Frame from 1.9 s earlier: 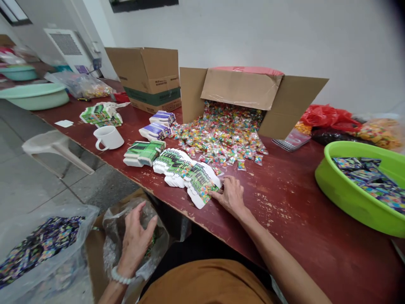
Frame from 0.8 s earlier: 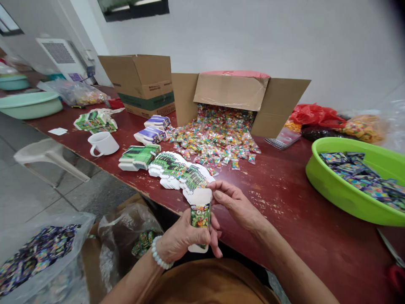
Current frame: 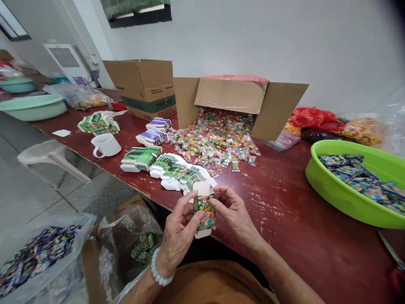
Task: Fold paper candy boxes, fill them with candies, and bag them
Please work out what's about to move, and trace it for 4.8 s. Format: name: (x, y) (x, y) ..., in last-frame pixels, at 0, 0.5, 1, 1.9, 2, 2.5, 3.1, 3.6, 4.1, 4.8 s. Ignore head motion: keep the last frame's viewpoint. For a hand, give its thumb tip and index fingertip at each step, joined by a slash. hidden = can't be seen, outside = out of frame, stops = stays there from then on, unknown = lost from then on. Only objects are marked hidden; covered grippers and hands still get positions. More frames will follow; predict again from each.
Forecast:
green printed paper candy box: (204, 212) (202, 227) (201, 226) (201, 228) (201, 224) (198, 247) (184, 221) (198, 218) (196, 226) (198, 228)
small clear packet of colorful candy: (235, 166) (235, 166) (235, 166) (235, 166) (235, 166) (235, 165) (207, 191) (204, 208) hidden hidden
left hand: (204, 213)/(197, 195) (203, 208)/(198, 204) (199, 199)/(212, 203) (201, 203)/(210, 197) (201, 202)/(210, 196) (200, 233)/(198, 228) (190, 219)/(192, 207) (199, 229)/(203, 206) (195, 202)/(204, 199) (192, 199)/(209, 198)
right hand: (211, 201)/(212, 193) (207, 205)/(208, 202) (206, 203)/(206, 205) (207, 205)/(208, 211) (208, 206)/(205, 211) (233, 167)/(235, 162) (214, 192)/(210, 190) (213, 205)/(206, 207) (205, 206)/(204, 194) (200, 208)/(201, 213)

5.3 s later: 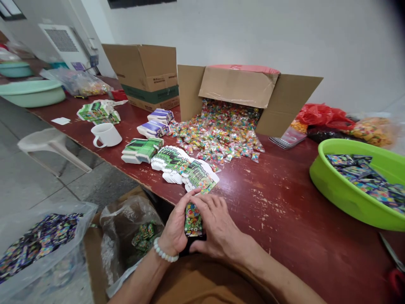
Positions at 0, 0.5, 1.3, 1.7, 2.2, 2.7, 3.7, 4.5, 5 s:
green printed paper candy box: (193, 220) (147, 224) hidden hidden hidden hidden hidden hidden hidden
green printed paper candy box: (202, 180) (202, 180) (205, 204) (203, 211) (205, 212) (206, 220) (206, 209) (207, 223) (206, 216)
left hand: (193, 195)/(200, 188) (147, 207)/(149, 203) (205, 203)/(214, 202) (210, 222)/(220, 220) (213, 221)/(215, 229) (219, 233)/(218, 233) (206, 205)/(199, 191) (205, 197)/(213, 200) (200, 192)/(217, 210)
right hand: (192, 241)/(190, 200) (203, 191)/(210, 172) (217, 184)/(217, 184) (214, 187)/(209, 181) (211, 207)/(208, 198) (218, 221)/(214, 213) (213, 198)/(213, 188) (213, 202)/(214, 205) (211, 198)/(212, 200)

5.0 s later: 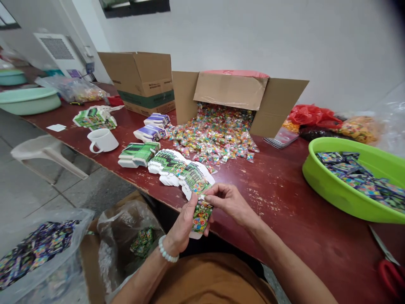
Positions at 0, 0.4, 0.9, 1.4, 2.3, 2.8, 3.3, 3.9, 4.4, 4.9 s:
green printed paper candy box: (201, 216) (202, 221) (168, 253) (192, 222) (195, 220) (193, 222) (194, 223) (191, 221) (140, 240) hidden
small clear packet of colorful candy: (250, 157) (250, 157) (248, 155) (209, 186) hidden hidden hidden hidden hidden hidden
left hand: (196, 194)/(213, 211) (202, 198)/(209, 194) (170, 247)/(173, 232) (197, 217)/(200, 206) (194, 196)/(205, 201) (195, 194)/(205, 193) (189, 193)/(209, 200) (187, 201)/(195, 191) (138, 214)/(138, 208) (191, 197)/(191, 184)
right hand: (205, 199)/(207, 201) (205, 201)/(203, 203) (246, 159)/(246, 156) (213, 185)/(210, 184) (205, 200)/(203, 189) (201, 206)/(199, 212) (197, 205)/(201, 209) (189, 239)/(187, 204) (204, 188)/(209, 174) (206, 184)/(213, 182)

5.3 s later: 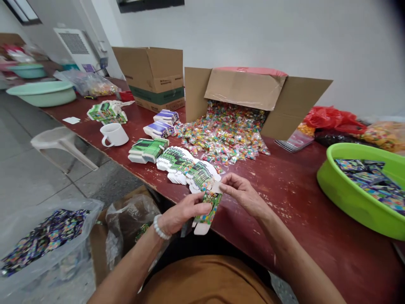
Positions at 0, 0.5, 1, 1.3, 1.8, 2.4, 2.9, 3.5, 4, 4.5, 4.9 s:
green printed paper candy box: (208, 209) (207, 220) (211, 205) (212, 209) (209, 219) (208, 218) (208, 219) (205, 222) (194, 241) (188, 221) (200, 216)
small clear packet of colorful candy: hidden hidden hidden hidden hidden (223, 170) (223, 170) (223, 170) (220, 169) (220, 184) (210, 200)
left hand: (212, 209)/(218, 204) (220, 238)/(224, 226) (223, 213)/(219, 200) (213, 211)/(201, 185) (210, 201)/(208, 200) (205, 193)/(219, 203) (207, 195)/(220, 206) (203, 195)/(215, 202) (195, 230)/(194, 220) (194, 220)/(198, 213) (207, 219)/(209, 204)
right hand: (220, 187)/(222, 188) (219, 191)/(214, 190) (217, 196)/(217, 201) (218, 194)/(220, 186) (216, 198)/(217, 192) (213, 199)/(212, 200) (215, 202)/(215, 205) (213, 205)/(206, 209) (224, 176)/(213, 167) (224, 183)/(221, 181) (214, 197)/(207, 195)

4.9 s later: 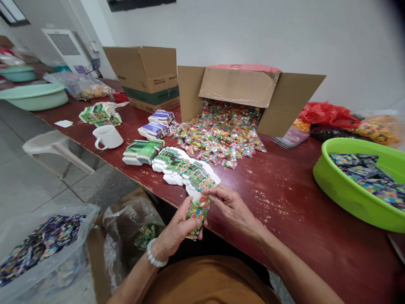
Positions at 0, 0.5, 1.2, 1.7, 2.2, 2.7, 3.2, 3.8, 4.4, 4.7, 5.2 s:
green printed paper candy box: (196, 217) (198, 221) (196, 229) (195, 225) (198, 224) (194, 221) (141, 237) hidden hidden hidden hidden
green printed paper candy box: (202, 179) (202, 179) (202, 179) (202, 179) (202, 179) (202, 179) (202, 179) (202, 207) (201, 219) (202, 210) (207, 220)
left hand: (202, 220)/(205, 205) (209, 225)/(208, 209) (194, 200)/(209, 209) (196, 199)/(206, 192) (195, 197)/(210, 199) (191, 198)/(200, 194) unknown
right hand: (209, 197)/(202, 196) (207, 204)/(205, 207) (204, 209)/(199, 211) (199, 211)/(200, 209) (201, 204)/(199, 207) (191, 244)/(191, 206) (209, 188)/(217, 175) (215, 188)/(217, 189) (213, 198)/(206, 190) (209, 204)/(209, 205) (209, 200)/(213, 199)

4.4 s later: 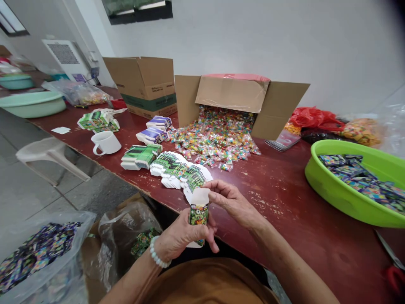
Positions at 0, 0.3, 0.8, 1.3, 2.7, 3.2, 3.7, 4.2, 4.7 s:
green printed paper candy box: (199, 217) (200, 209) (205, 220) (201, 228) (204, 233) (175, 235) (191, 212) (196, 220) (195, 225)
small clear packet of colorful candy: (227, 167) (227, 167) (227, 167) (227, 167) (224, 166) (223, 172) (201, 196) hidden hidden
left hand: (212, 229)/(215, 228) (215, 215)/(213, 210) (203, 211)/(199, 200) (201, 206)/(196, 203) (204, 221)/(207, 216) (182, 236)/(185, 233) (202, 215)/(202, 202) (206, 214)/(206, 203) (197, 204)/(207, 209)
right hand: (209, 197)/(203, 191) (206, 204)/(206, 205) (206, 200)/(210, 200) (204, 204)/(207, 204) (225, 168)/(224, 168) (223, 174)/(220, 176) (205, 197)/(202, 192) (203, 196)/(198, 194) (199, 206)/(198, 203)

